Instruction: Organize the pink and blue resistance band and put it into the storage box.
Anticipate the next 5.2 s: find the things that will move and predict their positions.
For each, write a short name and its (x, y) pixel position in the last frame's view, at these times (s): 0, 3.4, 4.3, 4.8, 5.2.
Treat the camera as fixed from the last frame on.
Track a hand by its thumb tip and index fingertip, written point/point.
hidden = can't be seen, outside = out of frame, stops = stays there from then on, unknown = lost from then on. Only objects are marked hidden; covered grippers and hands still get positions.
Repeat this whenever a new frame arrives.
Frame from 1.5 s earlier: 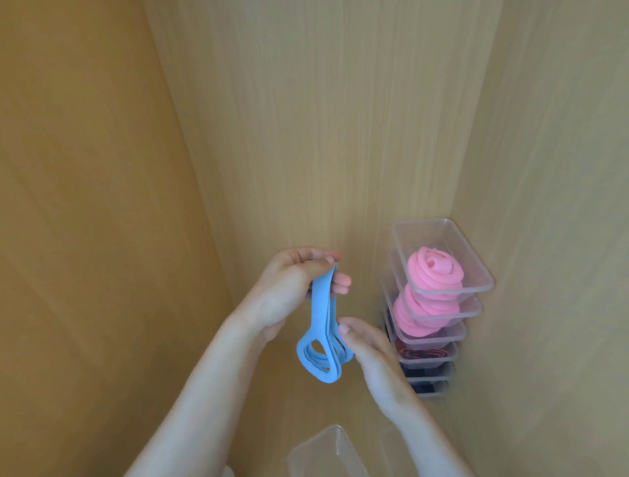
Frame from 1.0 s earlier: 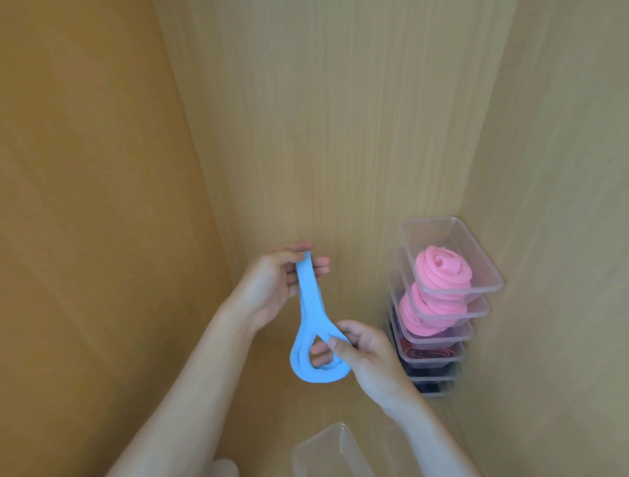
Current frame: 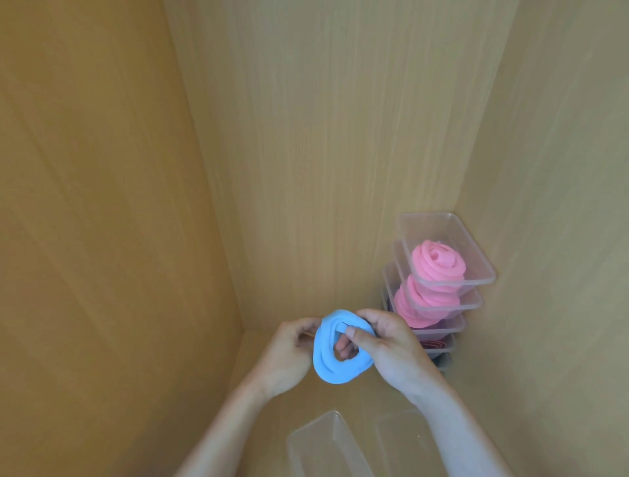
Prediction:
blue resistance band: (342, 346) (331, 380) (331, 471) (328, 475) (332, 476)
clear plastic storage box: (327, 449) (327, 449) (327, 449) (327, 449) outside
clear plastic lid: (408, 446) (408, 446) (408, 446) (408, 446) (414, 464)
left hand: (323, 344)/(343, 333) (329, 381)/(334, 374) outside/(315, 462) outside/(315, 459) outside/(343, 465)
right hand: (349, 330)/(339, 337) (341, 368)/(346, 381) (338, 460)/(338, 461) (379, 451)/(369, 450) outside

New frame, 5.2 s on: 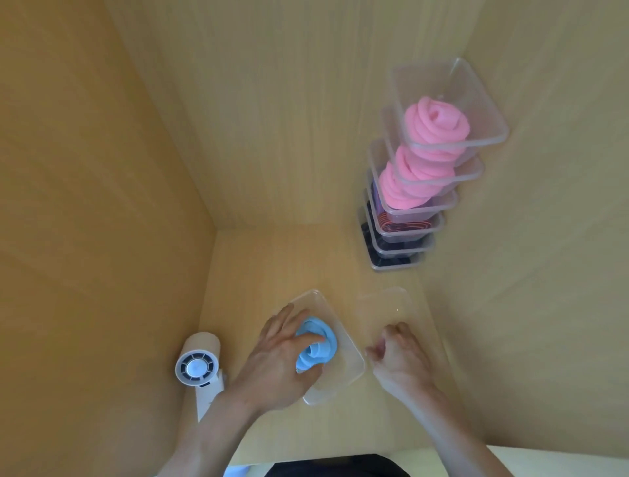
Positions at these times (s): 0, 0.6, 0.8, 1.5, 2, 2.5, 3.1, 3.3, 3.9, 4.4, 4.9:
blue resistance band: (316, 344) (303, 341) (302, 342) (302, 342) (304, 343) (311, 345) (309, 347) (307, 348) (308, 350) (310, 349) (317, 356)
clear plastic storage box: (318, 347) (310, 338) (306, 340) (306, 340) (305, 342) (311, 342) (308, 346) (307, 347) (307, 349) (309, 348) (320, 355)
clear plastic lid: (395, 329) (353, 293) (315, 297) (303, 325) (303, 338) (309, 340) (306, 343) (305, 344) (305, 345) (308, 344) (321, 353)
left hand: (321, 360)/(326, 335) (292, 344)/(297, 313) (284, 321)/(271, 275) (264, 308)/(263, 300) (267, 325)/(263, 297) (290, 331)/(279, 297) (300, 335)/(287, 299) (293, 337)/(285, 305) (301, 341)/(295, 304) (300, 336)/(295, 301) (292, 319)/(289, 294)
right hand: (367, 344)/(379, 346) (371, 311)/(370, 315) (346, 318)/(349, 322) (350, 302)/(342, 299) (346, 317)/(337, 311) (333, 322)/(335, 303) (317, 338)/(325, 304) (318, 340)/(327, 308) (320, 342)/(326, 309) (320, 342)/(323, 306) (332, 389)/(336, 319)

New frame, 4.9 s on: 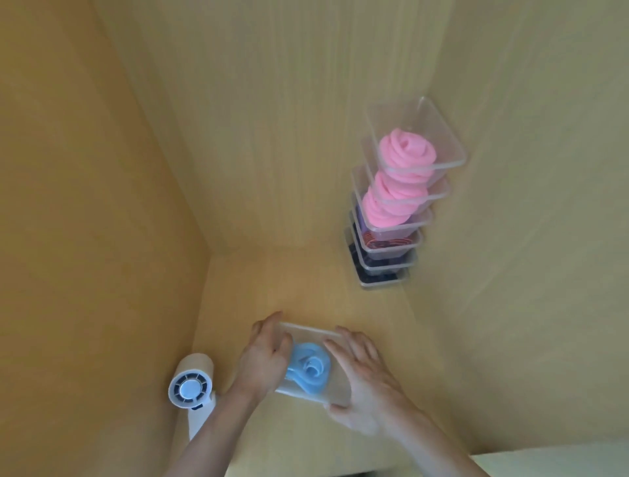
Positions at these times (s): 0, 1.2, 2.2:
blue resistance band: (309, 367) (424, 95) (417, 98)
clear plastic storage box: (312, 366) (428, 94) (419, 95)
clear plastic lid: (312, 362) (420, 91) (421, 93)
left hand: (285, 333)/(282, 309) (370, 115)/(347, 70) (405, 144)/(383, 87)
right hand: (324, 401)/(326, 332) (418, 169)/(451, 119) (437, 154)/(466, 98)

